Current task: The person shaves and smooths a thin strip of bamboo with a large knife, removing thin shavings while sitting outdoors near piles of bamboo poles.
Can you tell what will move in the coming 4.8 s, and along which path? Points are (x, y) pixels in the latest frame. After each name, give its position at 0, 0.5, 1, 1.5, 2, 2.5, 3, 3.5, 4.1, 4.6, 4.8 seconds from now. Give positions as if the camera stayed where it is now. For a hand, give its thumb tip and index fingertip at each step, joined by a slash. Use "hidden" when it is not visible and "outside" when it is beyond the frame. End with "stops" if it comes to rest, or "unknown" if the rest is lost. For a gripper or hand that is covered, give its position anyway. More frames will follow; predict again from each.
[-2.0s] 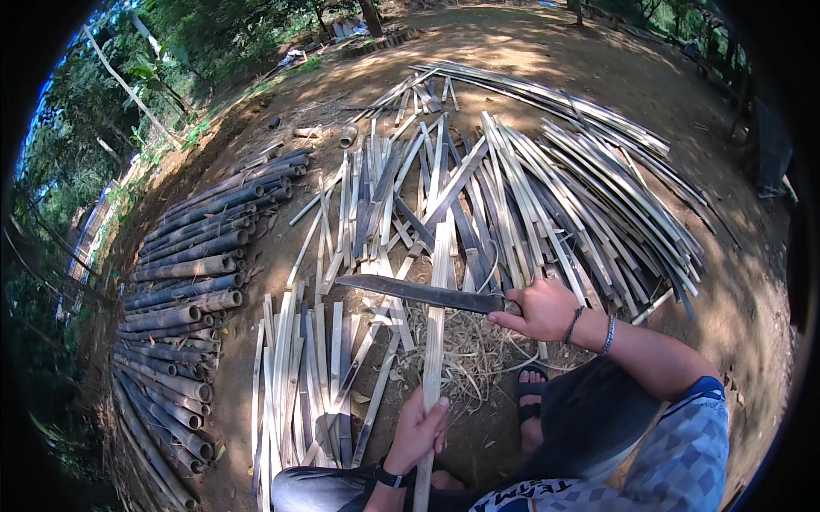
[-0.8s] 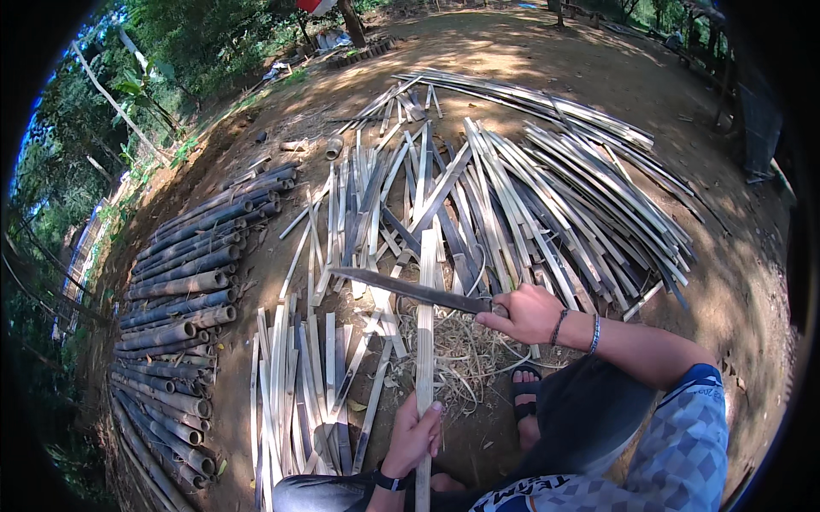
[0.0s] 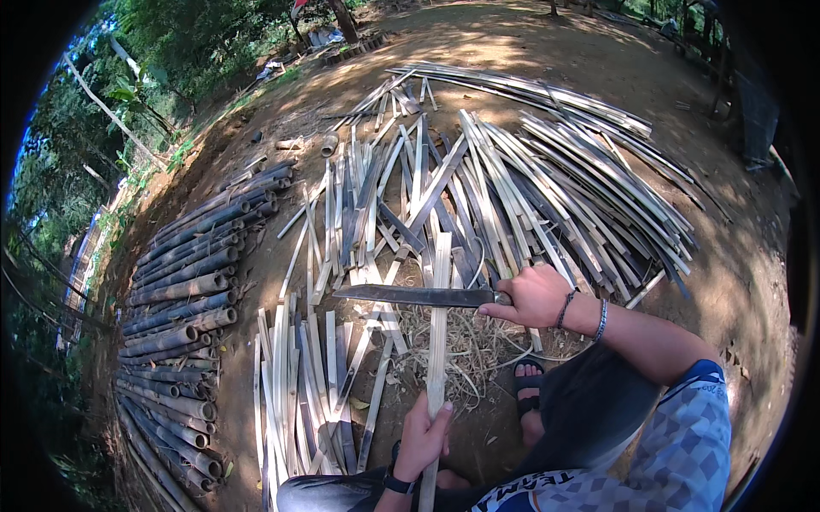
large knife with dark blade: (429, 297) (447, 249) (443, 255) (450, 242) (444, 242) (422, 289) (416, 353) (413, 338) (423, 284) (426, 333) (437, 268)
thin pale bamboo strip: (436, 365) (442, 366) (440, 369) (440, 365) (425, 368) (422, 362) (415, 368) (412, 365) (425, 358) (425, 362) (437, 364)
left hand: (451, 405)/(448, 403) (455, 403)/(448, 405) (451, 405)/(444, 407) (452, 403)/(448, 399) (438, 401)/(440, 401) (435, 399)/(438, 400) (427, 396)/(432, 398) (422, 394)/(426, 399) (440, 395)/(442, 397) (443, 395)/(440, 398) (449, 398)/(441, 402)
right hand: (485, 305)/(521, 300) (496, 275)/(528, 279) (494, 275)/(529, 278) (498, 273)/(527, 276) (494, 278)/(525, 286) (481, 314)/(508, 307) (479, 361)/(506, 340) (477, 349)/(506, 332) (481, 313)/(510, 309) (480, 340)/(515, 325) (485, 305)/(517, 305)

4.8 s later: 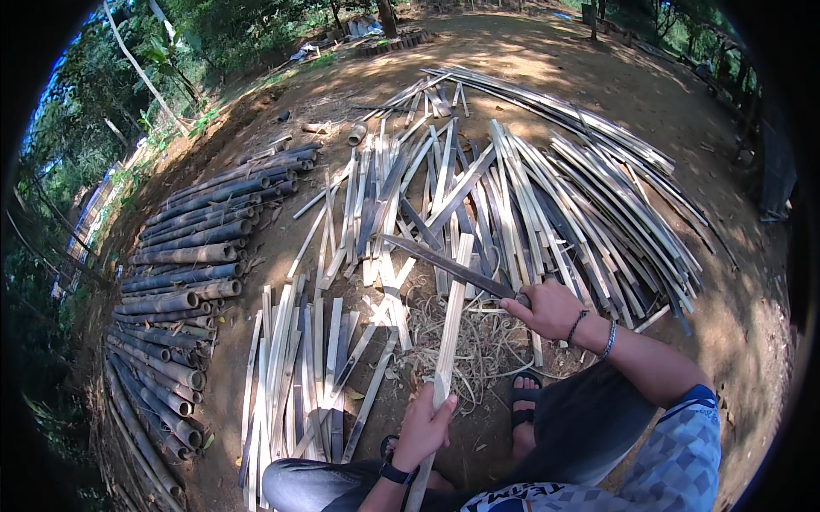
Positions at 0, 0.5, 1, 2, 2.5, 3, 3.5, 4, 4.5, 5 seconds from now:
large knife with dark blade: (459, 270) (433, 333) (438, 329) (434, 346) (455, 289) (446, 303) (472, 263) (474, 249) (457, 264) (448, 282)
left hand: (452, 399)/(443, 403) (444, 397)/(434, 398) (439, 396)/(426, 396) (440, 399)/(427, 397) (446, 402)/(434, 398) (445, 405)/(431, 402) (452, 407)/(438, 403) (446, 406)/(433, 405) (445, 397)/(442, 396) (444, 395)/(444, 395)
right hand: (501, 312)/(530, 317) (489, 351)/(520, 346) (487, 344)/(518, 342) (484, 360)/(516, 351) (500, 312)/(530, 319) (496, 323)/(526, 325) (510, 297)/(538, 305) (513, 287)/(537, 303) (499, 297)/(526, 304) (497, 317)/(519, 321)

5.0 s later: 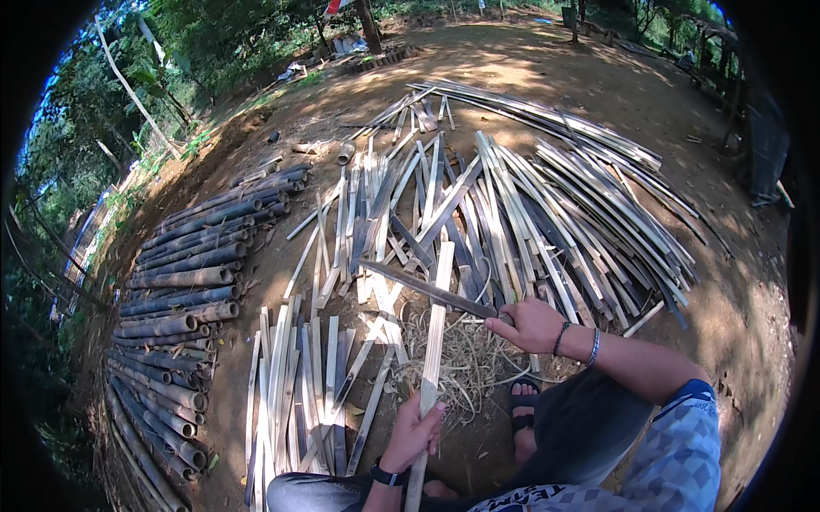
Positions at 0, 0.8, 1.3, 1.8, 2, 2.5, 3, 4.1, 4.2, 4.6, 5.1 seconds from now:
large knife with dark blade: (438, 294) (426, 316) (422, 350) (428, 356) (425, 333) (442, 287) (437, 311) (424, 266) (424, 267) (420, 276) (426, 260)
thin pale bamboo strip: (430, 371) (425, 372) (426, 373) (428, 377) (425, 376) (431, 378) (432, 378) (469, 376) stops
left hand: (441, 403)/(441, 403) (437, 397)/(436, 399) (440, 400)/(436, 405) (441, 399)/(437, 403) (440, 397)/(436, 401) (441, 402)/(439, 405) (445, 401)/(439, 404) (470, 417)/(454, 411) stops
right hand: (488, 325)/(511, 328) (481, 348)/(507, 339) (481, 358)/(511, 347) (483, 365)/(514, 350) (483, 338)/(514, 331) (488, 324)/(517, 322) (489, 332)/(517, 330) (487, 325)/(489, 309) (487, 324)/(489, 309) (489, 328)/(491, 311) (499, 314)/(501, 295)

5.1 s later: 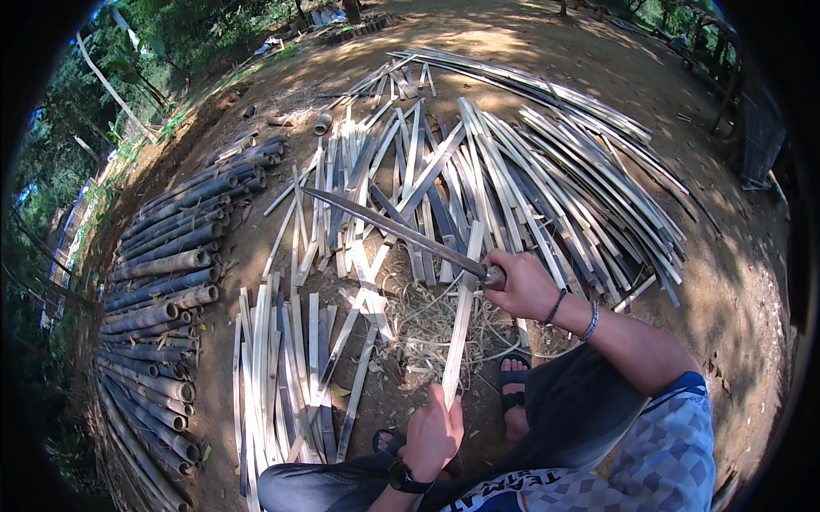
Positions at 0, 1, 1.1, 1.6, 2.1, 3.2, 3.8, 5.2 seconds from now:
large knife with dark blade: (405, 233) (423, 224) (422, 226) (407, 340) (408, 325) (415, 311) (445, 225) (415, 294)
thin pale bamboo strip: (454, 362) (430, 353) (425, 349) (412, 358) (412, 354) (424, 352) (435, 365) (423, 373)
left hand: (458, 400)/(442, 400) (436, 387)/(440, 392) (433, 385)/(435, 393) (414, 381)/(425, 392) (415, 381)/(428, 395) (431, 384)/(433, 399) (435, 386)/(438, 403) (419, 378)/(433, 399)
right hand: (486, 291)/(489, 270) (495, 280)/(509, 270) (493, 283)/(511, 273) (475, 347)/(502, 324) (478, 325)/(502, 309) (480, 316)/(503, 303) (490, 269)/(510, 275) (480, 317)/(504, 309)

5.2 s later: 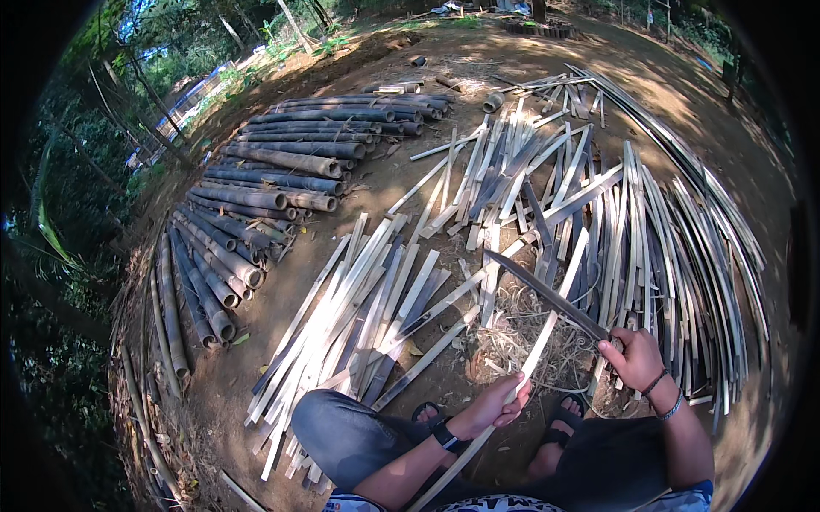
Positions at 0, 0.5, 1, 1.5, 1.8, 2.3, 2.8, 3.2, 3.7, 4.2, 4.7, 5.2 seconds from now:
large knife with dark blade: (555, 300) (544, 317) (571, 276) (564, 294) (579, 271) (537, 327) (555, 305) (535, 329) stops
left hand: (520, 374)/(520, 398) (519, 371)/(520, 395) (520, 374)/(520, 399) (523, 377)/(522, 401) (524, 375)/(521, 399) (520, 375)/(511, 383) (522, 377)/(510, 384) (518, 375)/(506, 383) (518, 376)/(507, 384) (518, 376)/(505, 386) (519, 376)/(506, 386) (523, 373)/(509, 380)
right hand: (599, 347)/(615, 351) (595, 353)/(613, 351) (608, 333)/(625, 336) (607, 345)/(621, 345) (609, 334)/(621, 338) (592, 355)/(610, 352) (598, 345)/(614, 345) (582, 366)/(600, 361) stops

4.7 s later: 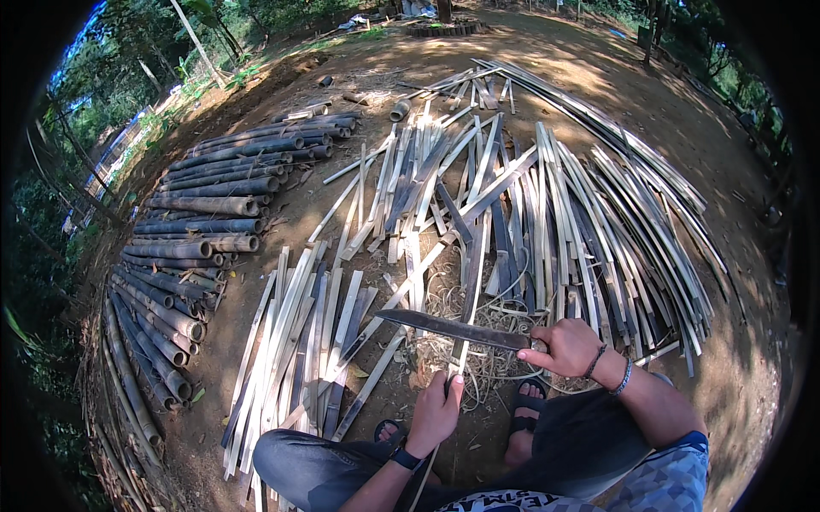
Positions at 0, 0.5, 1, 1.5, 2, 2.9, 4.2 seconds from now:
large knife with dark blade: (464, 332) (462, 332) (464, 315) (481, 288) (478, 291) (472, 305) (454, 343)
thin pale bamboo strip: (461, 361) (462, 368) (456, 364) (463, 361) (461, 359) (459, 366) (442, 406)
left hand: (457, 379)/(448, 391) (459, 376)/(449, 384) (451, 373)/(456, 390) (457, 375)/(460, 395) (455, 373)/(459, 392) (452, 377)/(457, 395) (434, 411)/(447, 431)
right hand: (519, 357)/(541, 346) (521, 357)/(545, 346) (524, 353)/(546, 340) (539, 325)/(559, 319) (537, 330)/(557, 323) (532, 343)/(551, 333) (524, 375)/(538, 356)

